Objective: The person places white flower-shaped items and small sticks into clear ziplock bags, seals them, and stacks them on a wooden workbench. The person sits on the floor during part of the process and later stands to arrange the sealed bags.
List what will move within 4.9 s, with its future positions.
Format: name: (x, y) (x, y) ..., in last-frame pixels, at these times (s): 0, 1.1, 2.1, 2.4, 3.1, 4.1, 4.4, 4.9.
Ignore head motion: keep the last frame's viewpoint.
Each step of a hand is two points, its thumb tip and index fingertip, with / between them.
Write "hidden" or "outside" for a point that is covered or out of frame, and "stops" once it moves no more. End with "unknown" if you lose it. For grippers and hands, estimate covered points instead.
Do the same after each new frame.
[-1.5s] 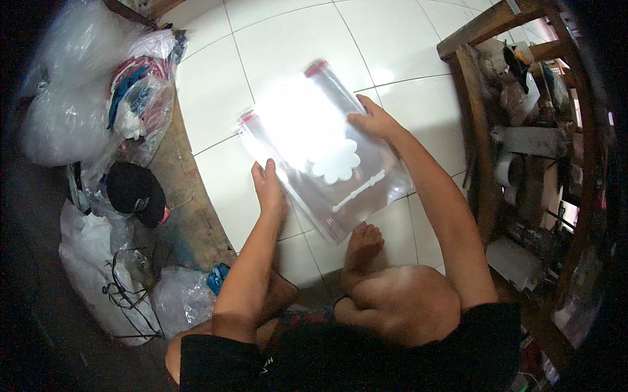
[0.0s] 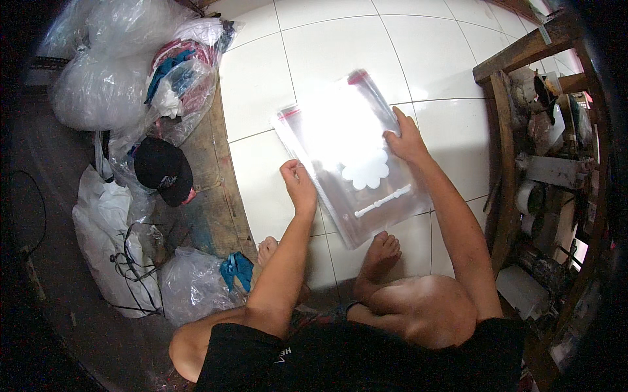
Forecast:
stack of clear flower-printed plastic bags: (353, 159) (351, 159) (355, 160) (356, 158) (354, 164) (374, 178) (376, 176) (379, 180)
left hand: (299, 165)/(293, 160) (303, 166)/(295, 165) (316, 159)/(288, 151) (315, 159)/(299, 151) (317, 169)/(314, 160) (318, 143)/(303, 134) (320, 140)/(305, 133) (329, 149)/(325, 145)
right hand: (388, 133)/(396, 109) (385, 138)/(394, 111) (395, 138)/(398, 126) (391, 137)/(401, 129) (400, 226)/(390, 225) (427, 204)/(433, 198) (431, 200)/(435, 193) (432, 200)/(434, 190)

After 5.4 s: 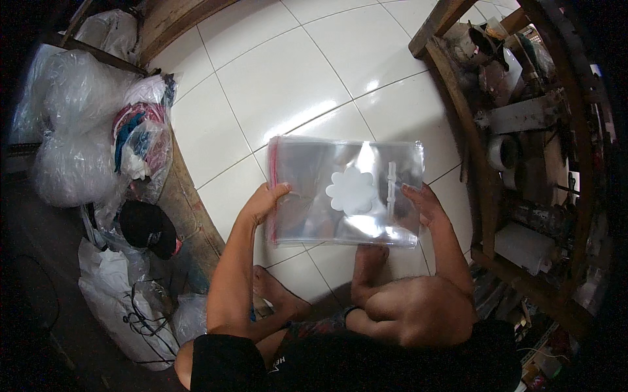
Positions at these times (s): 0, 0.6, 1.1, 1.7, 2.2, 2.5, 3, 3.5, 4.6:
stack of clear flower-printed plastic bags: (345, 191) (326, 143) (324, 138) (327, 134) (325, 127) (316, 117) (309, 115) (322, 173) (324, 171)
left hand: (289, 184)/(291, 187) (283, 197)/(271, 183) (288, 196)/(280, 189) (296, 197)/(283, 186) (308, 194)/(285, 182) (293, 183)/(282, 181) (280, 180)/(275, 176) (259, 178)/(263, 179) (273, 145)/(256, 129)
right hand: (404, 187)/(402, 179) (377, 187)/(385, 176) (369, 187)/(378, 175) (369, 184)/(377, 175) (351, 187)/(367, 176) (350, 175)/(363, 166) (357, 161)/(366, 156) (374, 136)/(378, 131) (383, 202)/(379, 191)

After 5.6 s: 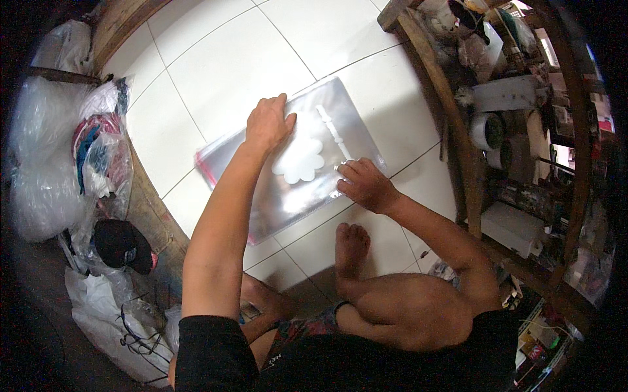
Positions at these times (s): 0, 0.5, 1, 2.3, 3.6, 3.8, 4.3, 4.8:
stack of clear flower-printed plastic bags: (290, 160) (291, 158) (292, 159) (287, 161) (287, 165) (287, 167) (286, 163) (277, 170)
left hand: (293, 116)/(282, 98) (290, 118)/(281, 97) (291, 118)/(282, 94) (227, 187)/(209, 192) (306, 196)/(316, 197) (305, 195)/(318, 198) (318, 196)/(302, 192) (271, 200)/(271, 193)
right hand: (350, 190)/(346, 181) (348, 194)/(345, 187) (347, 199)/(342, 191) (348, 124)/(359, 115) (276, 125)/(269, 110) (280, 125)/(273, 116) (287, 124)/(279, 115) (295, 137)/(297, 131)

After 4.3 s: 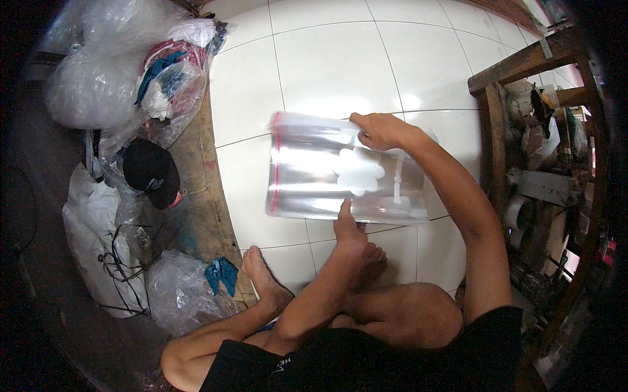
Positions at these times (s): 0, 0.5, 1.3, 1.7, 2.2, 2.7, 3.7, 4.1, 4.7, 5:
stack of clear flower-printed plastic bags: (347, 170) (338, 172) (337, 131) (323, 140) (337, 121) (359, 116) (340, 119) (339, 119) (354, 116) (353, 107)
left hand: (360, 210)/(346, 202) (321, 196)/(320, 190) (302, 170)/(293, 160) (309, 174)/(293, 160) (312, 175)/(297, 162) (310, 171)/(299, 160) (305, 176)/(287, 155) (314, 173)/(300, 160) (324, 175)/(314, 164) (322, 168)/(316, 160)
right hand: (365, 136)/(360, 126) (368, 151)/(369, 146) (377, 161)/(378, 147) (364, 167)/(376, 149) (358, 173)/(369, 157) (367, 167)/(364, 163) (370, 168)/(372, 158) (356, 175)/(365, 153) (360, 170)/(373, 151) (363, 166)/(371, 152)

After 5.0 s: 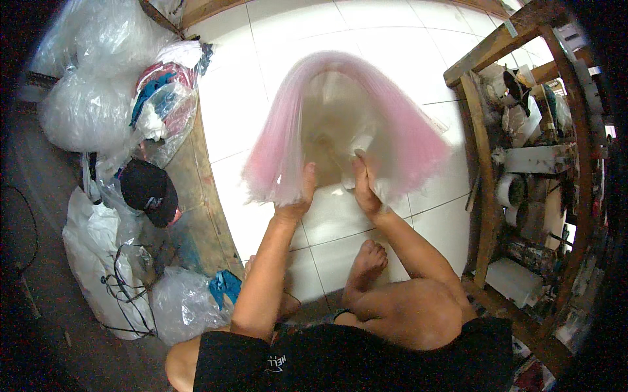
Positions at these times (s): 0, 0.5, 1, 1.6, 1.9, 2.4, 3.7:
stack of clear flower-printed plastic bags: (336, 110) (343, 114) (358, 121) (327, 121) (322, 104) (329, 163) (329, 161)
left hand: (313, 168)/(306, 162) (314, 157)/(312, 158) (304, 173)/(291, 159) (310, 166)/(298, 159) (291, 158)/(287, 157) (294, 176)/(289, 175) (284, 177)/(273, 171)
right hand: (352, 164)/(358, 151) (353, 166)/(360, 155) (361, 164)/(362, 157) (359, 167)/(360, 162) (370, 139)/(371, 141) (361, 152)/(370, 138) (369, 149)/(370, 135)

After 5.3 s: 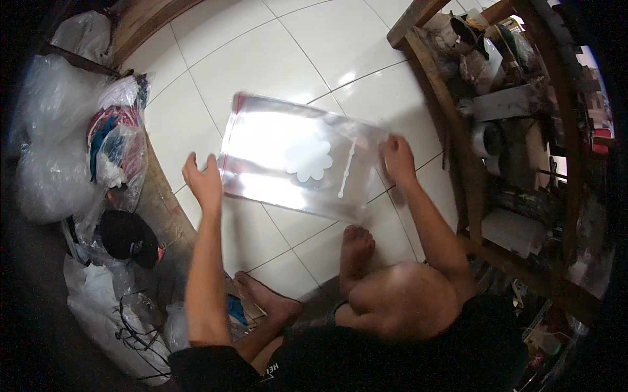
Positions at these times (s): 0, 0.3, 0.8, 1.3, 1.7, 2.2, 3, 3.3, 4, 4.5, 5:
stack of clear flower-printed plastic bags: (302, 157) (303, 152) (304, 153) (303, 151) (304, 152) (303, 153) (305, 152) (305, 153) (306, 155) (257, 138) (154, 141)
left hand: (215, 161)/(197, 159) (234, 135)/(221, 136) (238, 137)/(221, 132) (241, 139)/(221, 128) (240, 136)/(223, 127) (243, 134)/(227, 128) (246, 133)/(245, 134) (246, 134)/(246, 135) (239, 152)/(243, 152) (203, 160)/(209, 158) (132, 207)/(140, 199)
right hand: (377, 137)/(385, 132) (362, 174)/(372, 173) (361, 170)/(373, 171) (363, 166)/(375, 168) (364, 166)/(375, 167) (361, 164)/(366, 162) (365, 162)/(365, 157) (365, 163)/(366, 155) (374, 154)/(378, 147) (313, 110)/(326, 105) (194, 38)/(229, 27)

